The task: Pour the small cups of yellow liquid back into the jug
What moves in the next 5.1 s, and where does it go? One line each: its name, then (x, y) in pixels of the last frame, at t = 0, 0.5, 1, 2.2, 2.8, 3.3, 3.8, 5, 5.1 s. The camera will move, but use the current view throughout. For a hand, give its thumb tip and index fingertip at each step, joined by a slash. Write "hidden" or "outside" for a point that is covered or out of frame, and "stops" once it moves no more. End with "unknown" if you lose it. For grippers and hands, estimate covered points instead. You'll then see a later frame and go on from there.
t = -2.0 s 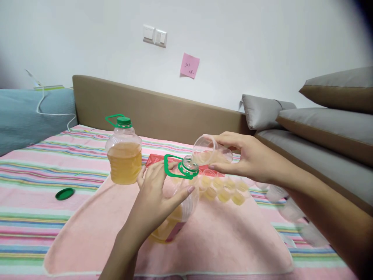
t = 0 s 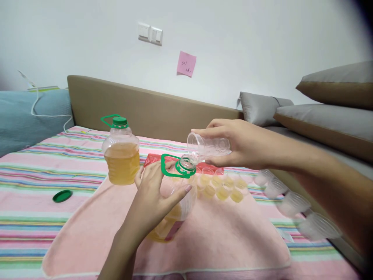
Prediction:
clear plastic cup: (208, 148) (204, 145) hidden (197, 143) (200, 143) (207, 146) (198, 142) (195, 144) (195, 143)

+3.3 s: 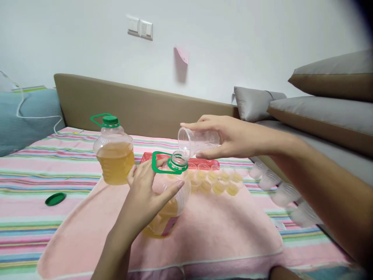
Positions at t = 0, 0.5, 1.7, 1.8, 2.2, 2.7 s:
clear plastic cup: (198, 142) (189, 139) (186, 140) (186, 140) (184, 143) (183, 143)
right hand: (198, 155)/(179, 129) (198, 151)/(166, 131) (197, 148)/(160, 136) (198, 147)/(160, 136) (196, 145)/(158, 140) (195, 144)/(161, 144)

